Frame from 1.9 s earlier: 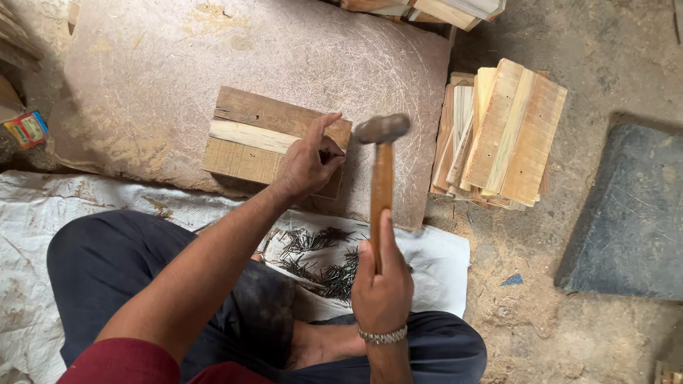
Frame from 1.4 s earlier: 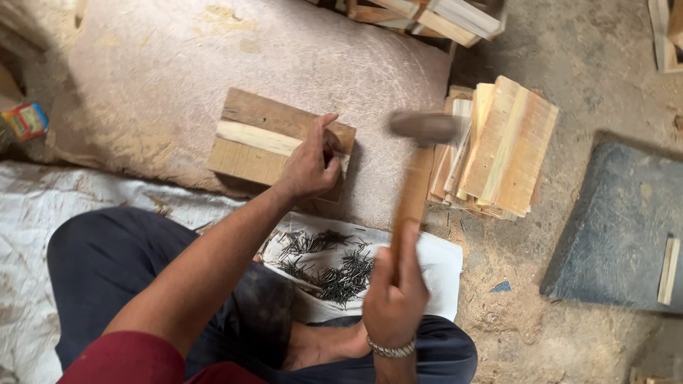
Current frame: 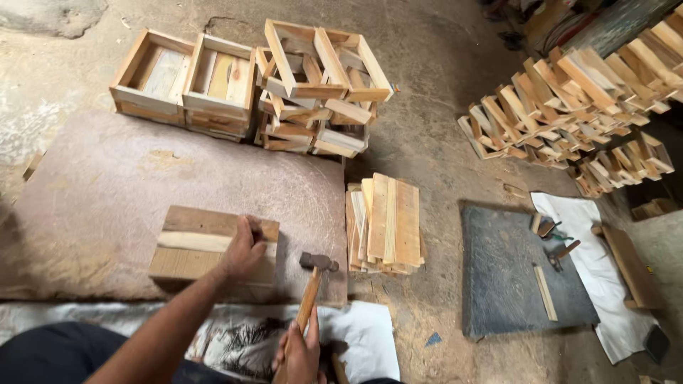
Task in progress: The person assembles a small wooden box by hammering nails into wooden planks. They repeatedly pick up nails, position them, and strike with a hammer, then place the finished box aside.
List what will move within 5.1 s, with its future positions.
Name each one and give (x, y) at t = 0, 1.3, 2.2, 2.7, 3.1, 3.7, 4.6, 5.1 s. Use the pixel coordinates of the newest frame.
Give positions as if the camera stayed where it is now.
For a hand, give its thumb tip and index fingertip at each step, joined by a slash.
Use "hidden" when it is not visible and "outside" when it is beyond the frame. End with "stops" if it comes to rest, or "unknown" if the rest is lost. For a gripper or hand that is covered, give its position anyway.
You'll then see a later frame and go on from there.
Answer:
ball-peen hammer with wooden handle: (309, 297) (307, 300) (311, 295) (311, 295) (308, 300) (290, 277) (310, 276) (299, 283)
wooden box with a pale center stripe: (216, 247) (214, 244) (203, 250) (200, 250) (204, 250) (211, 246) (214, 246) (209, 251)
left hand: (268, 238)/(261, 217) (253, 349)/(256, 344) (259, 259)/(266, 249) (257, 264)/(262, 258) (260, 266)/(269, 259) (267, 265)/(268, 225) (256, 258)/(261, 219) (257, 247)/(257, 221)
right hand: (295, 324)/(314, 309) (281, 324)/(303, 314) (266, 272)/(267, 269) (280, 338)/(307, 329) (294, 326)/(291, 322) (282, 323)/(300, 291) (297, 310)/(318, 292) (293, 306)/(312, 288)

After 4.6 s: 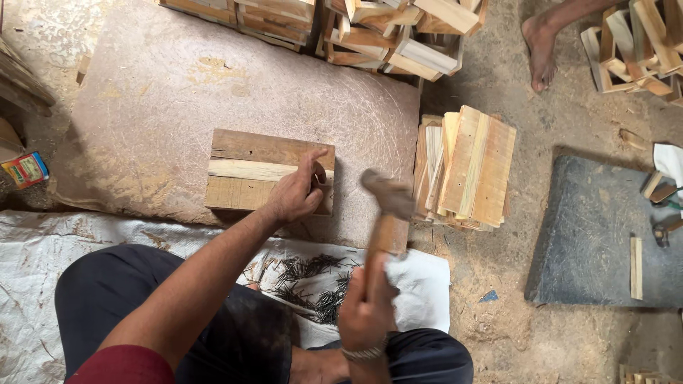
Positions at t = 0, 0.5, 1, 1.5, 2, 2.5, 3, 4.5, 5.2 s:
ball-peen hammer with wooden handle: (381, 235) (364, 236) (336, 221) (354, 250) (345, 252) (357, 243) stops
wooden box with a pale center stripe: (271, 173) (266, 177) (266, 173) (265, 173) (249, 171) (264, 198) (259, 172) (238, 189) (238, 188)
left hand: (314, 191)/(322, 149) (315, 180)/(317, 150) (319, 175)/(318, 154) (312, 177)/(312, 157) (266, 161)/(246, 139) (250, 179)/(223, 174) (217, 179)/(198, 171) (305, 177)/(294, 170) (302, 178)/(295, 169)
right hand: (359, 262)/(384, 246) (352, 252)/(376, 238) (324, 265)/(337, 236) (341, 263)/(361, 246) (314, 266)/(350, 253) (249, 252)/(261, 238) (308, 225)/(342, 204) (272, 240)/(296, 222) (292, 218)/(304, 203)

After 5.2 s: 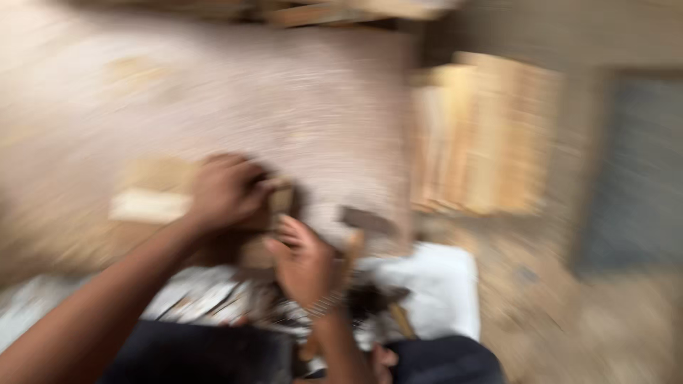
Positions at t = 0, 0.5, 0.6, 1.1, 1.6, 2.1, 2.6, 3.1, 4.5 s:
wooden box with a pale center stripe: (201, 211) (227, 203) (229, 200) (225, 197) (199, 194) (204, 198) stops
left hand: (274, 185)/(264, 174) (267, 173)/(262, 152) (259, 180)/(250, 153) (303, 293)/(311, 278) (311, 299)/(323, 282) (288, 290)/(307, 285) (293, 279)/(290, 277) (267, 161)/(266, 156) (270, 162)/(270, 159)
right hand: (267, 240)/(282, 215) (271, 189)/(273, 168) (271, 185)/(275, 164) (269, 181)/(280, 158) (267, 179)/(280, 158) (271, 180)/(276, 159) (265, 171)/(272, 144) (275, 181)/(277, 161) (307, 283)/(309, 277)

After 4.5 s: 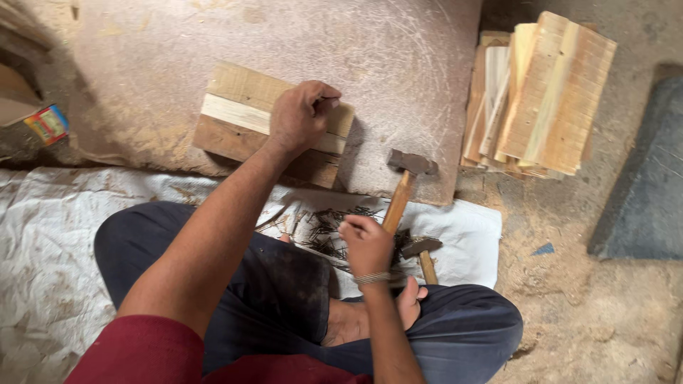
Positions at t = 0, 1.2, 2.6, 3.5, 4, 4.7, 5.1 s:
wooden box with a pale center stripe: (274, 125) (271, 124) (266, 123) (264, 154) (255, 128) (274, 127) (273, 124)
left hand: (335, 99)/(335, 96) (333, 94)/(334, 94) (331, 95)/(330, 96) (347, 277)/(349, 273) (325, 123)/(326, 116) (330, 100)/(333, 94) (329, 96)/(333, 93)
right hand: (346, 222)/(348, 218) (354, 229)/(363, 215) (394, 233)/(397, 227) outside (605, 250)/(589, 260) (347, 109)/(344, 103) (385, 206)/(418, 188)

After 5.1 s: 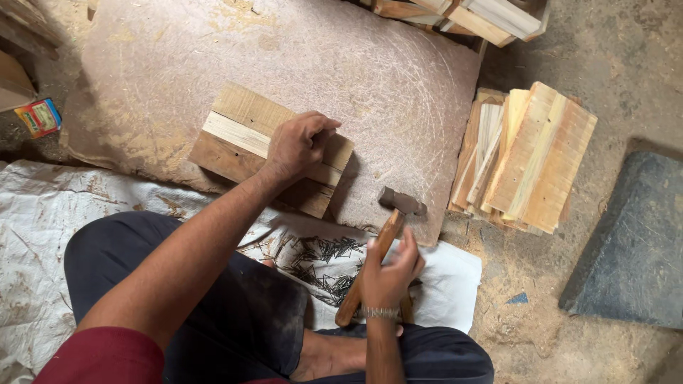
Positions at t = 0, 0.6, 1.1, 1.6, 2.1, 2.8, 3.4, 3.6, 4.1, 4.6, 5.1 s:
ball-peen hammer with wooden handle: (382, 243) (386, 249) (370, 176) (363, 165) (393, 172) (368, 161) (364, 244) (361, 244) (374, 239) stops
left hand: (331, 130)/(335, 127) (329, 127)/(333, 126) (332, 134)/(331, 96) (332, 135)/(325, 86) (316, 130)/(311, 82) (320, 122)/(312, 99) (320, 145)/(316, 121) (293, 210)/(301, 175) (316, 253)/(321, 238) (310, 295)/(314, 271) (312, 260)/(310, 257)
right hand: (372, 241)/(406, 227) (379, 257)/(374, 245) (357, 216)/(383, 181) (353, 207)/(374, 172) (367, 216)/(392, 192) (356, 205)/(378, 169) (352, 259)/(377, 237) (350, 259)/(373, 236) (363, 250)/(387, 233) stops

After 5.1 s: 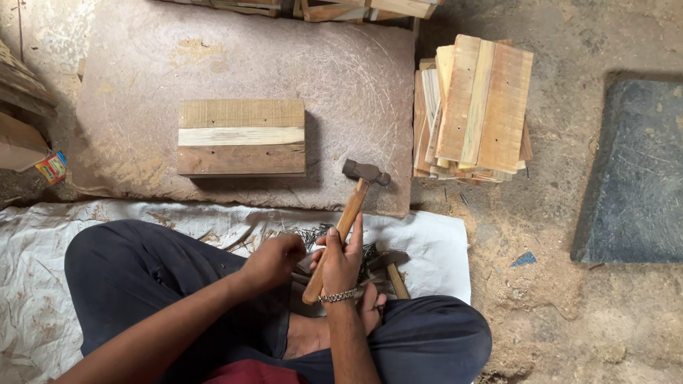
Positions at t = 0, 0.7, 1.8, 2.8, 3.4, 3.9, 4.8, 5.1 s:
ball-peen hammer with wooden handle: (348, 218) (348, 222) (348, 222) (349, 225) (329, 143) (326, 141) (459, 76) (337, 144)
left hand: (300, 253)/(299, 251) (296, 255)/(304, 250) (285, 112)/(284, 109) (302, 119)/(301, 116) (304, 122)/(287, 75) (305, 121)/(285, 73) (286, 108)/(275, 79) (288, 107)/(279, 83)
right hand: (332, 230)/(361, 213) (330, 199)/(345, 185) (299, 132)/(304, 126) (337, 238)/(334, 238) (318, 182)/(339, 148) (318, 179)/(330, 141) (353, 150)/(384, 125) (328, 191)/(341, 155)

